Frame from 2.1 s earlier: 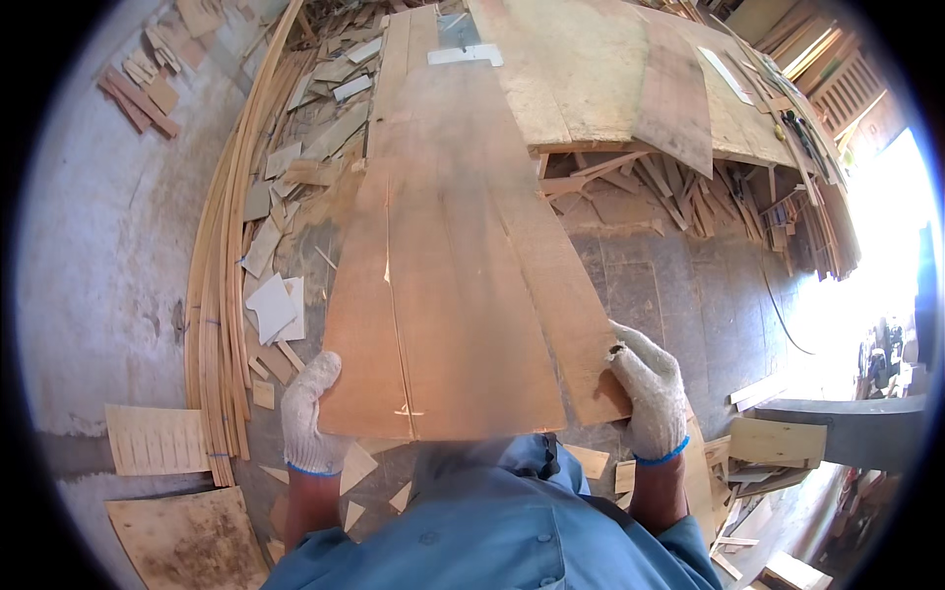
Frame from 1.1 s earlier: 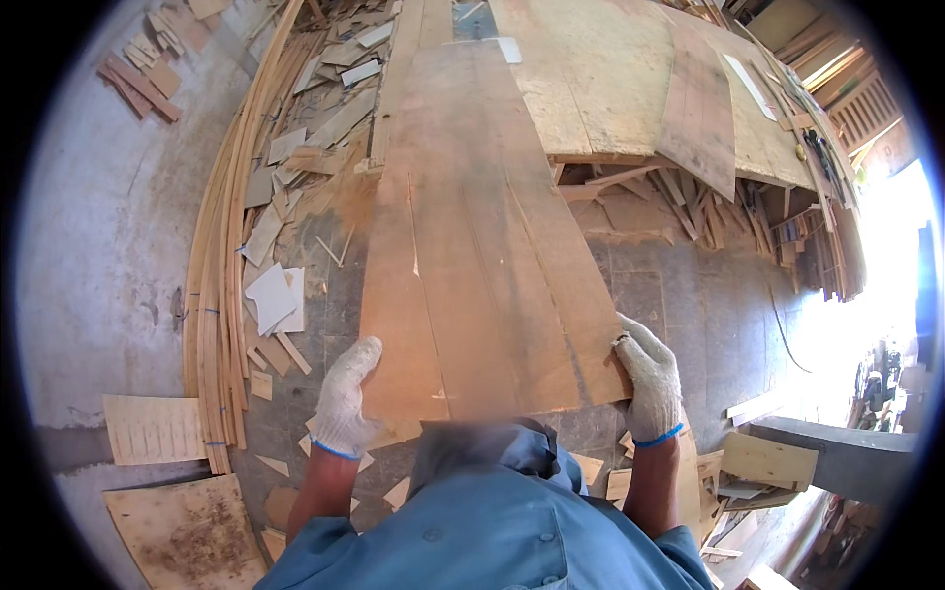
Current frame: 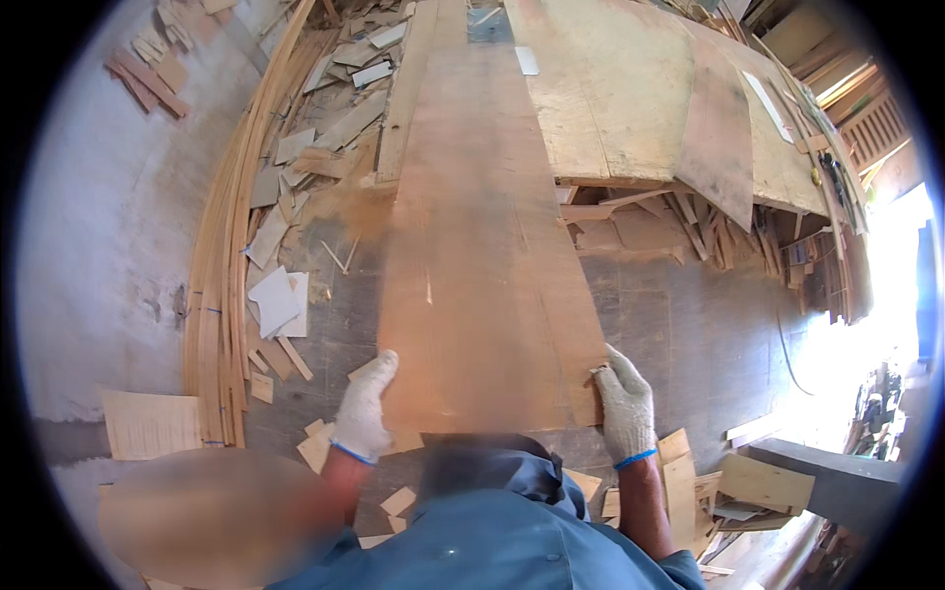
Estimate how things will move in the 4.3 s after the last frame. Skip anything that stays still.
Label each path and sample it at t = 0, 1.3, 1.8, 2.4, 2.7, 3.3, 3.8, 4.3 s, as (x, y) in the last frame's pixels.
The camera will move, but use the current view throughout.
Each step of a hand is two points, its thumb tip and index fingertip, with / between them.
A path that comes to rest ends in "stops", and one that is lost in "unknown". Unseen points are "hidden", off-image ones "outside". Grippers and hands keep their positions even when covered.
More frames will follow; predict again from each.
long reddish-brown plywood sheet: (481, 229) (497, 219) (496, 197) (493, 207) (488, 196) (488, 167) (492, 152) (486, 141)
left hand: (388, 355)/(415, 353) (431, 359)/(453, 355) (430, 324)/(452, 326) (428, 357)/(451, 357) (424, 331)/(446, 334) (428, 285)/(443, 291) (434, 268)/(448, 276) (431, 250)/(443, 258)
right hand: (603, 369)/(598, 348) (619, 351)/(612, 343) (609, 325)/(600, 333) (600, 361)/(593, 366) (593, 338)/(588, 342) (582, 292)/(576, 303) (581, 273)/(577, 282) (577, 252)/(571, 262)

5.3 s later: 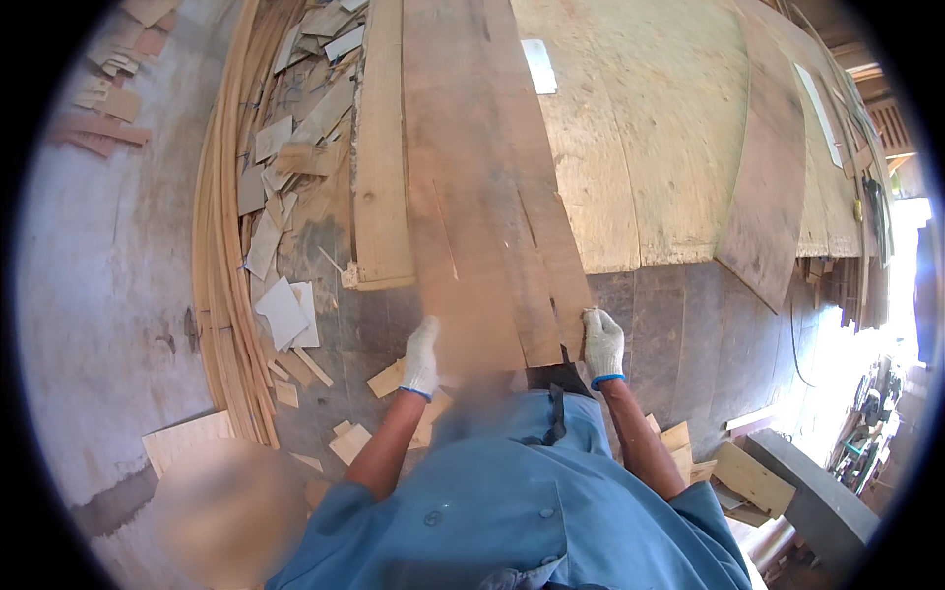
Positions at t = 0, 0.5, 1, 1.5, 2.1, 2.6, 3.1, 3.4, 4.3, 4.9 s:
long reddish-brown plywood sheet: (481, 170) (478, 166) (475, 145) (476, 145) (474, 126) (471, 104) (468, 86) (467, 76) (461, 61) (450, 53)
left hand: (428, 318)/(444, 316) (421, 313)/(436, 310) (420, 278)/(436, 279) (416, 273)/(433, 275) (413, 246)/(427, 248) (410, 220)/(426, 224) (411, 197)/(426, 201) (410, 183)/(428, 189) (411, 148)/(423, 164) (407, 134)/(422, 139)
right hand: (590, 313)/(584, 314) (584, 308)/(578, 314) (585, 278)/(580, 292) (582, 276)/(580, 282) (581, 241)/(576, 252) (568, 220)/(570, 223) (576, 192)/(570, 204) (574, 174)/(570, 191) (565, 135)/(568, 147) (576, 134)/(577, 140)

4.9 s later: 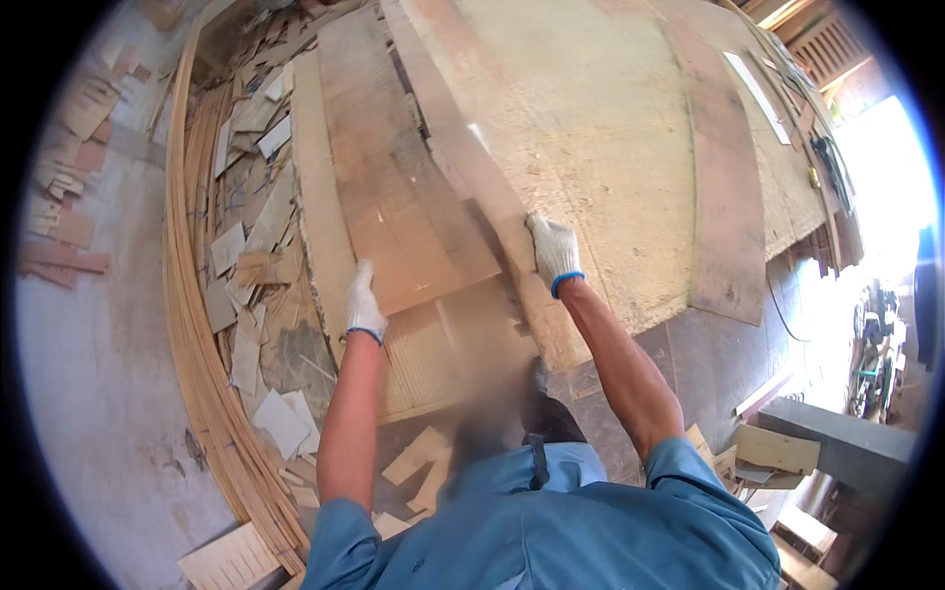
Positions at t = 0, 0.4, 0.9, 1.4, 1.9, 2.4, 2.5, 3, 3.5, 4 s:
long reddish-brown plywood sheet: (387, 159) (384, 170) (411, 245) (432, 327) (465, 414) (496, 443) (496, 445) (489, 431) (473, 416) (466, 403)
narrow plywood strip: (458, 140) (638, 118) (666, 131) stops
left hand: (364, 261)/(379, 258) (362, 282)/(374, 279) (410, 385)/(421, 375) (455, 479)/(473, 466) (481, 523)/(493, 510) (503, 550)/(513, 536) (500, 551)/(513, 537) (489, 542)/(499, 531) (469, 526)/(477, 516) (463, 517)/(475, 509)
right hand: (534, 224)/(534, 227) (685, 207)/(672, 221) (554, 362)/(550, 357) (558, 449)/(557, 445) (585, 512)/(583, 510) (594, 532)/(591, 528) (592, 533)/(590, 529) (585, 532)/(583, 528) (572, 530)/(570, 524) (565, 518)/(564, 513)

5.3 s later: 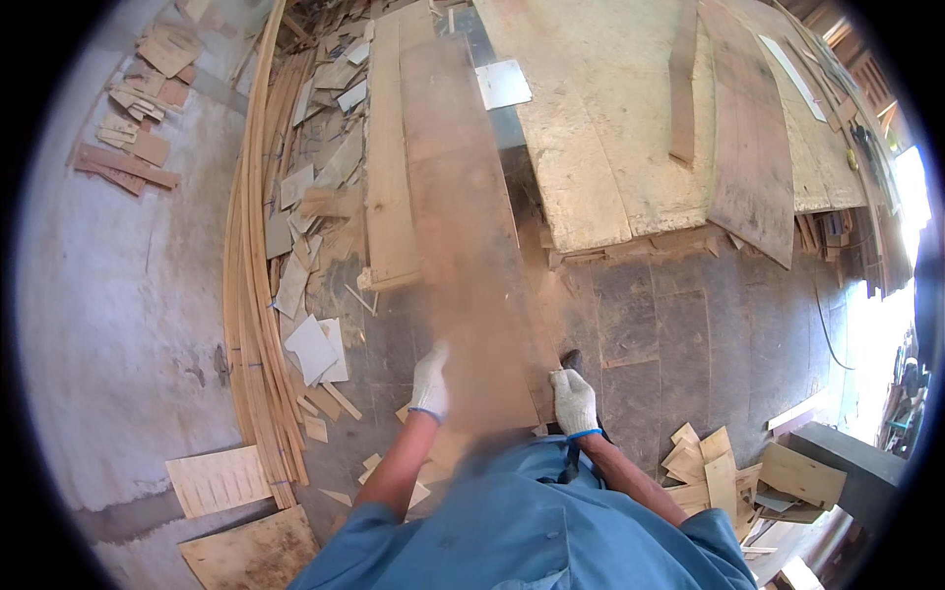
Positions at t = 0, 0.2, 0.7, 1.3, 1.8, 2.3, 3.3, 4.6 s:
long reddish-brown plywood sheet: (465, 214) (463, 208) (463, 188) (458, 155) (455, 151) (451, 140) (448, 126) (442, 111)
left hand: (439, 344)/(454, 345) (437, 335)/(452, 337) (442, 309)/(454, 312) (428, 269)/(447, 277) (435, 298)/(454, 302) (429, 274)/(447, 281) (420, 231)/(431, 242) (412, 195)/(418, 206)
right hand: (554, 379)/(554, 380) (550, 370)/(552, 371) (560, 336)/(561, 342) (544, 297)/(542, 303) (542, 287)/(541, 293) (537, 260)/(535, 268) (518, 220)/(521, 229) (512, 181)/(510, 195)

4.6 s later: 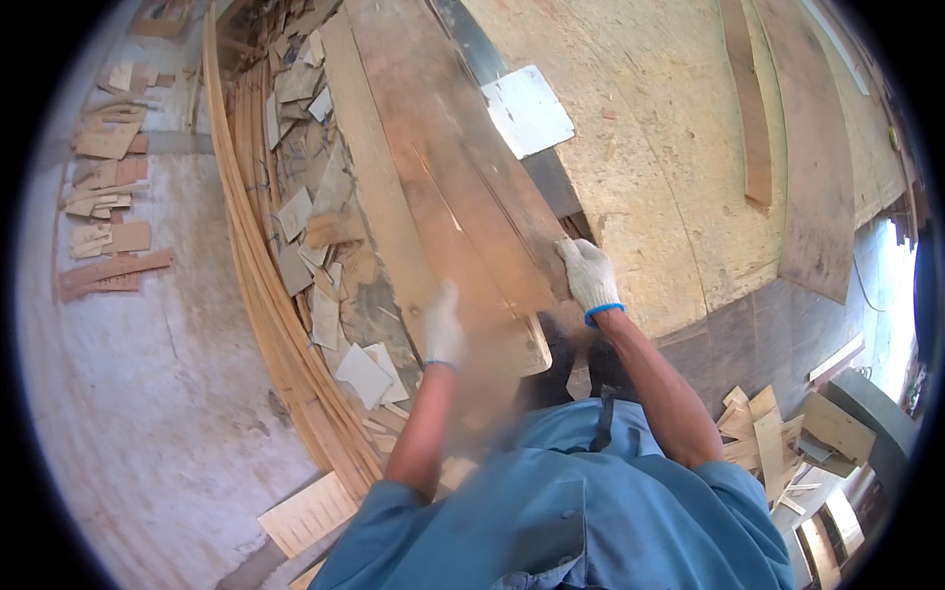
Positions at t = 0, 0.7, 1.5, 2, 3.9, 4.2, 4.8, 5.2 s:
long reddish-brown plywood sheet: (450, 159) (449, 157) (439, 137) (432, 128) (604, 405) (619, 581) outside (631, 524)
left hand: (448, 287)/(453, 282) (486, 322)/(472, 304) (445, 257)/(443, 256) (434, 236)/(438, 232) (603, 519)/(608, 507) outside outside (597, 579)/(614, 564)
right hand: (564, 246)/(561, 257) (571, 259)/(568, 267) (555, 209)/(557, 226) (546, 191)/(558, 207) (685, 499)/(682, 499) outside/(683, 586) outside (703, 551)/(703, 535)

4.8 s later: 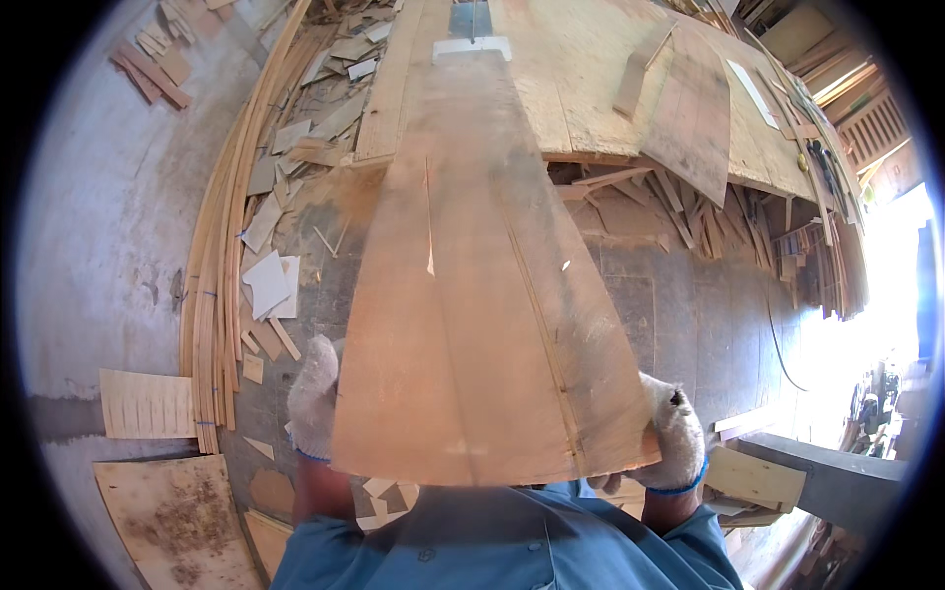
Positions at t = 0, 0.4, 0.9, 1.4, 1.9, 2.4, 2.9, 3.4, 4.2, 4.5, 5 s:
long reddish-brown plywood sheet: (477, 221) (482, 226) (473, 214) (466, 194) (462, 183) (459, 188) (457, 181) (463, 191) (466, 174) (463, 162) (460, 155)
left hand: (317, 340)/(371, 332) (423, 373)/(451, 370) (402, 336)/(430, 332) (396, 313)/(421, 308) (399, 287)/(421, 288) (402, 312)/(422, 312) (409, 317)/(423, 331) (420, 352)/(431, 366) (423, 310)/(436, 318) (419, 299)/(427, 304) (417, 282)/(427, 288)
right hand: (589, 445)/(596, 395) (592, 395)/(588, 373) (585, 359)/(579, 334) (582, 334)/(577, 311) (558, 308)/(553, 285) (530, 337)/(531, 315) (511, 344)/(520, 323) (530, 365)/(531, 353) (535, 325)/(536, 316) (520, 309)/(523, 297) (515, 289)/(519, 279)

